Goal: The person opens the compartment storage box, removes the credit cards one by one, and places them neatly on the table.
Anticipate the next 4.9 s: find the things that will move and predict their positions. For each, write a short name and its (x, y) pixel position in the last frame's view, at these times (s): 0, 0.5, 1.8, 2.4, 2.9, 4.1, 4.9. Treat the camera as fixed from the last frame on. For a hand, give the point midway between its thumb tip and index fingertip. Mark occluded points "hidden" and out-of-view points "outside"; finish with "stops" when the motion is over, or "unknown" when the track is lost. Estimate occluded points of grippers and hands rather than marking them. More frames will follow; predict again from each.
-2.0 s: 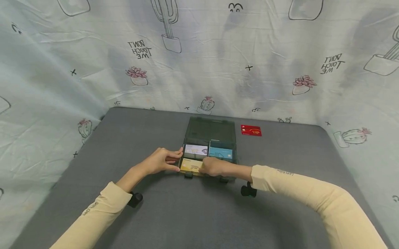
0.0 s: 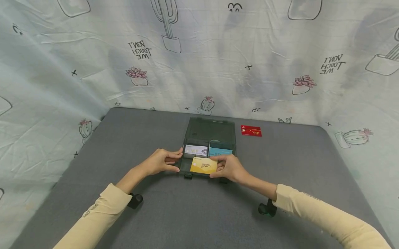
yellow credit card: (204, 165) (213, 163) (238, 161) (251, 161) (259, 161) (260, 148) (256, 143)
right hand: (208, 169) (217, 164) (244, 163) (258, 163) (265, 162) (266, 151) (263, 145)

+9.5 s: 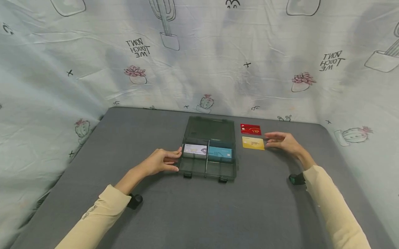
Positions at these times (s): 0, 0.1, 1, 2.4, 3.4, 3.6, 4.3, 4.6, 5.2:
right hand: (265, 141) (264, 141) (252, 148) (233, 159) (227, 153) stops

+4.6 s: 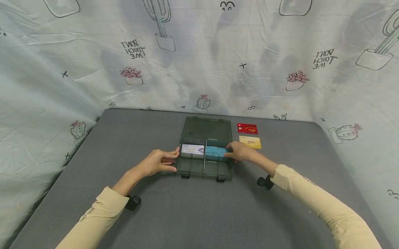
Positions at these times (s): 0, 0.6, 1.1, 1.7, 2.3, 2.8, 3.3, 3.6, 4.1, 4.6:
blue VIP credit card: (218, 153) (218, 152) (216, 154) (218, 152) (223, 150) (222, 151) (224, 149) (229, 149) (226, 151) (228, 155)
right hand: (224, 153) (225, 155) (223, 154) (224, 148) (226, 145) (225, 152) (228, 150) (233, 149) (231, 153) (233, 155)

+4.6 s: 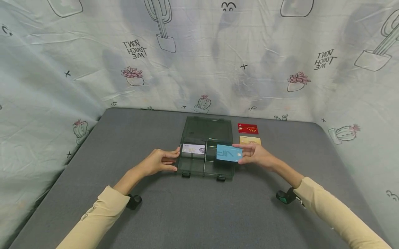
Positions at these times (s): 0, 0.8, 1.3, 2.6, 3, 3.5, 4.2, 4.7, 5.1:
blue VIP credit card: (229, 154) (240, 162) (246, 166) (256, 169) (259, 168) (262, 167) (264, 161) (263, 159) (260, 158)
right hand: (235, 154) (246, 163) (251, 168) (261, 171) (264, 170) (268, 169) (270, 163) (268, 160) (266, 159)

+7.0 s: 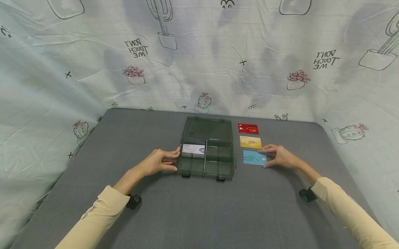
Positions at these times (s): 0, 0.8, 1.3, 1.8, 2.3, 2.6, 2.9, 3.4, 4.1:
right hand: (260, 160) (260, 158) (259, 158) (259, 158) (259, 158) (259, 158) (259, 158) (260, 155) (260, 150)

